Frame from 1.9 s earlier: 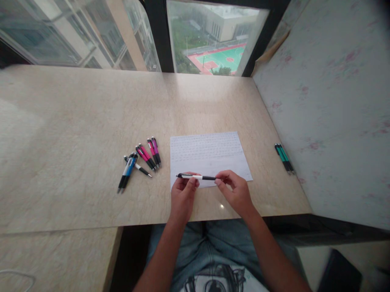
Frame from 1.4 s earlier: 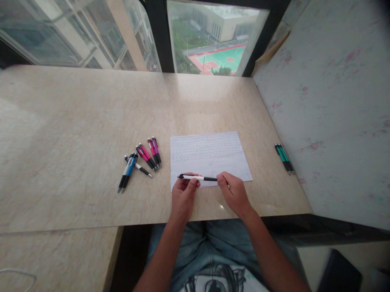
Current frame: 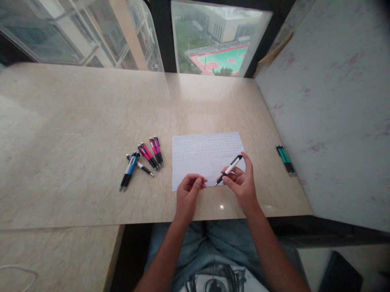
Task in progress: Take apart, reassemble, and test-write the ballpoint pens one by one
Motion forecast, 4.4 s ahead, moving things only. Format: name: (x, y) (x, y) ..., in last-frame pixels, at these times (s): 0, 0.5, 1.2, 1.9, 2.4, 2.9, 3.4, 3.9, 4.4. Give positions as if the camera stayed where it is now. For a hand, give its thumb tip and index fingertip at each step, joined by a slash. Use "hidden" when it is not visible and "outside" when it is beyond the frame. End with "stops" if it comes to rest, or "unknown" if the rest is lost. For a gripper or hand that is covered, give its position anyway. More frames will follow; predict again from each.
white and black ballpoint pen: (229, 170) (231, 169) (240, 178) (201, 166) (198, 166) (199, 166) (205, 164) (211, 161) (220, 165)
sheet of paper with handwriting: (210, 159) (210, 159) (210, 159) (219, 159) stops
left hand: (201, 179)/(203, 181) (201, 179)/(203, 180) (186, 186)/(187, 175) (194, 190)/(198, 179) (195, 189)/(198, 180) (196, 190)/(198, 180) (196, 189)/(198, 181) (192, 187)/(196, 178) (197, 186)/(200, 180)
right hand: (225, 178)/(242, 154) (227, 178)/(245, 155) (230, 166)/(224, 174) (191, 160)/(196, 171) (191, 160)/(195, 170) (191, 161)/(196, 172) (197, 156)/(200, 166) (206, 161)/(223, 145) (215, 164)/(228, 149)

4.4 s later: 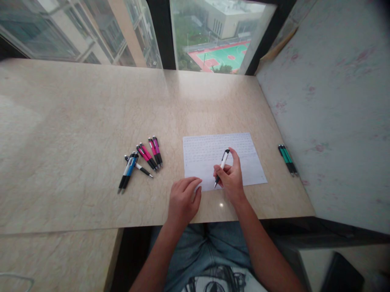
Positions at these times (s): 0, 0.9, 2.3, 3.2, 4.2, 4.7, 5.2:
white and black ballpoint pen: (222, 167) (248, 165) (284, 155) (284, 160) stops
blue ballpoint pen: (127, 171) (127, 171) (127, 171) (128, 170) (162, 182) (191, 189) (188, 187)
left hand: (197, 188)/(201, 182) (201, 187)/(203, 183) (200, 187)/(202, 183) (129, 178)/(125, 172) (164, 187)/(162, 174) (201, 191)/(197, 186) (197, 188)/(193, 185)
right hand: (216, 165)/(229, 150) (245, 165)/(243, 162) (286, 161)/(286, 158) (247, 173)/(243, 172) (217, 187)/(213, 186) (214, 187)/(216, 204) (213, 185)/(212, 193)

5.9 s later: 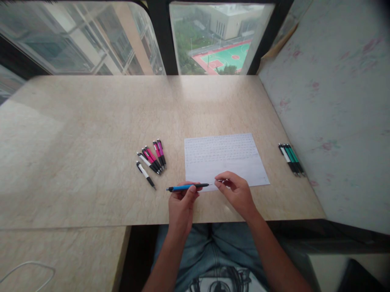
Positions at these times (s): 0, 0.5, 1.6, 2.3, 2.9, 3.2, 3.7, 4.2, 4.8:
blue ballpoint pen: (188, 187) (185, 186) (185, 179) (197, 182) (204, 183) (204, 182) (203, 182) (205, 183) (198, 179)
silver pen tip cone: (218, 180) (211, 158) (212, 159) hidden hidden hidden hidden hidden hidden
black lower pen barrel tube: hidden hidden hidden hidden hidden hidden (222, 180) (225, 181) (241, 171)
left hand: (194, 187)/(191, 184) (191, 186)/(189, 183) (185, 179)/(184, 178) (199, 182)/(197, 180) (205, 182)/(204, 181) (204, 182)/(203, 180) (203, 182)/(202, 180) (205, 182)/(204, 180) (197, 179)/(197, 179)
right hand: (218, 183)/(216, 182) (212, 159)/(209, 160) (224, 162)/(222, 158) (214, 180)/(215, 191) (222, 183)/(222, 192) (223, 181)/(224, 190) (221, 183)/(220, 184) (221, 181)/(221, 187) (242, 174)/(240, 171)

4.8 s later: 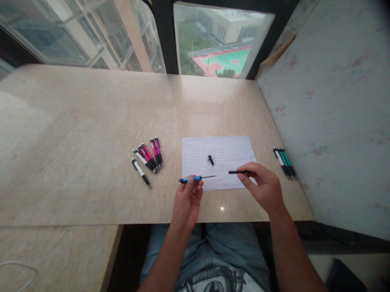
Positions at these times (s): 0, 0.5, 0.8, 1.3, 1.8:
black lower pen barrel tube: (237, 172) (217, 157) stops
small pen spring: hidden hidden (215, 177) (225, 172) (219, 157)
right hand: (238, 175)/(236, 172) (219, 161)/(216, 156) (218, 174)/(212, 175) (228, 174)/(225, 175) (221, 157)/(219, 158)

